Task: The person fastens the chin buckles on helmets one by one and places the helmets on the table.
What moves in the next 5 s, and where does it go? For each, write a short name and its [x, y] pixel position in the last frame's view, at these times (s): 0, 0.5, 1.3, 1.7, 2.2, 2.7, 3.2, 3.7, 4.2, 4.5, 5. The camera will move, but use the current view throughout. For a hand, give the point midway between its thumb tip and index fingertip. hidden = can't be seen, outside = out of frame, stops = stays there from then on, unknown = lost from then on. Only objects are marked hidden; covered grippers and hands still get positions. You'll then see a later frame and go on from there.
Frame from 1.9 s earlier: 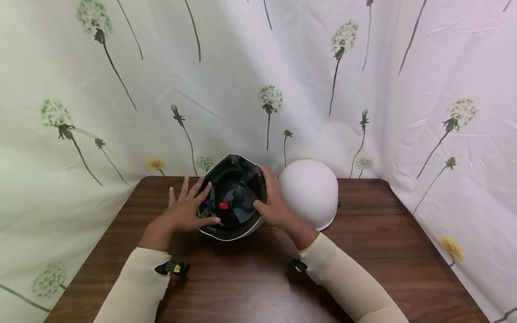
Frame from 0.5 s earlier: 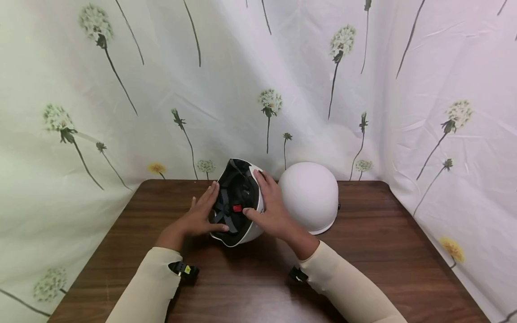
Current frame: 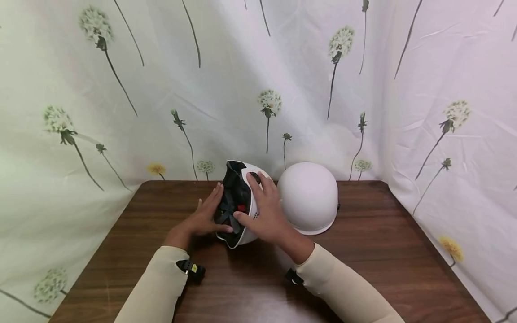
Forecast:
left hand: [218, 205] [223, 204] [213, 177] [221, 167] [233, 161] [231, 164] [228, 165] [224, 165] [213, 166] [210, 167] [206, 170]
right hand: [232, 192] [232, 195] [229, 194] [229, 194] [236, 193] [236, 194] [243, 195] [245, 195] [240, 196] stops

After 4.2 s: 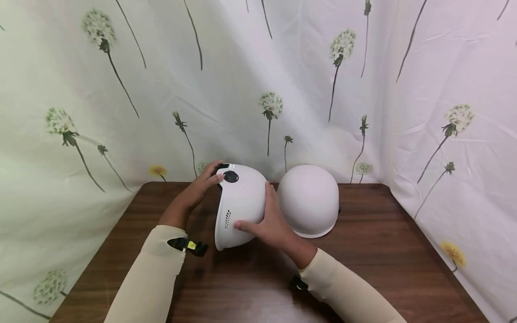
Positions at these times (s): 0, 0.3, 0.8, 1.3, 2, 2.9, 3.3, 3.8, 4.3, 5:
white helmet: [242, 205] [239, 206] [235, 207] [233, 207] [231, 207] [232, 206] [233, 206] [234, 208] [234, 206] [232, 210]
left hand: [214, 168] [211, 169] [207, 172] [202, 174] [200, 174] [202, 183] [203, 187] [205, 182] [211, 179] [219, 190]
right hand: [240, 199] [239, 200] [237, 201] [237, 202] [236, 202] [233, 200] [228, 202] [220, 205] [218, 206] [221, 210]

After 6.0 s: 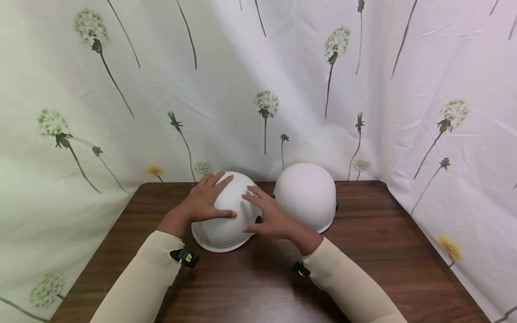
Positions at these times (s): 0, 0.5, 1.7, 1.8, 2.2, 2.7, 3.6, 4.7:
white helmet: [226, 211] [230, 208] hidden hidden [235, 200] stops
right hand: [232, 212] [255, 200] [276, 192] [277, 191] [280, 189] [288, 187] [309, 186] [311, 185]

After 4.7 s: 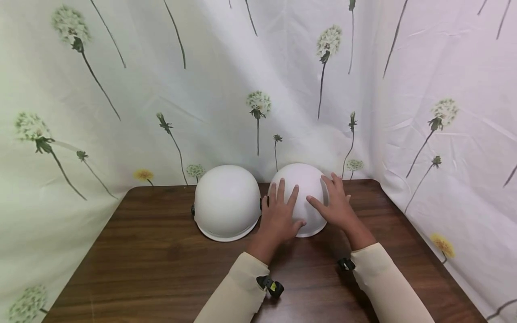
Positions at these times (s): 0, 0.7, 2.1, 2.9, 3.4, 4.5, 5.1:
white helmet: [299, 200] [298, 200] [299, 199] [310, 199] [314, 199] [303, 196] [300, 196]
left hand: [291, 203] [293, 205] [294, 207] [295, 212] [293, 214] [280, 208] [276, 207]

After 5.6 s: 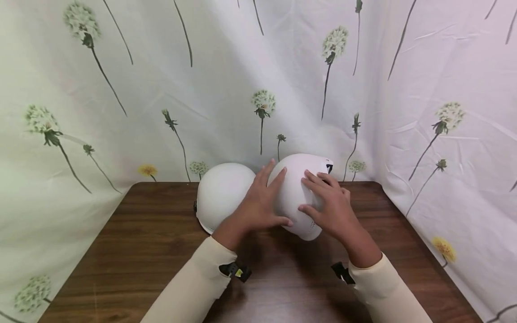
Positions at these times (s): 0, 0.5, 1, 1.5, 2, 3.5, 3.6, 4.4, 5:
white helmet: [302, 196] [301, 196] [301, 196] [301, 197] [305, 198] [314, 198] stops
left hand: [279, 194] [288, 179] [286, 180] [284, 186] [287, 186] [275, 190] [275, 190] [282, 188] [283, 191]
right hand: [291, 193] [288, 194] [296, 191] [290, 196] [287, 199] [287, 219] [288, 219] [292, 220] [297, 212]

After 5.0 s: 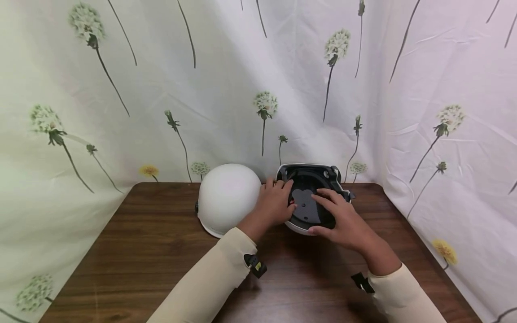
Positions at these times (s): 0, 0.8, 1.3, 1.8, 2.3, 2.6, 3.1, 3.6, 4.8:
left hand: [284, 192] [283, 197] [283, 198] [286, 191] [284, 184] [282, 185] [284, 181] [278, 178] [275, 178]
right hand: [299, 213] [311, 207] [323, 200] [326, 196] [325, 197] [327, 197] [330, 194] [343, 197] [359, 198]

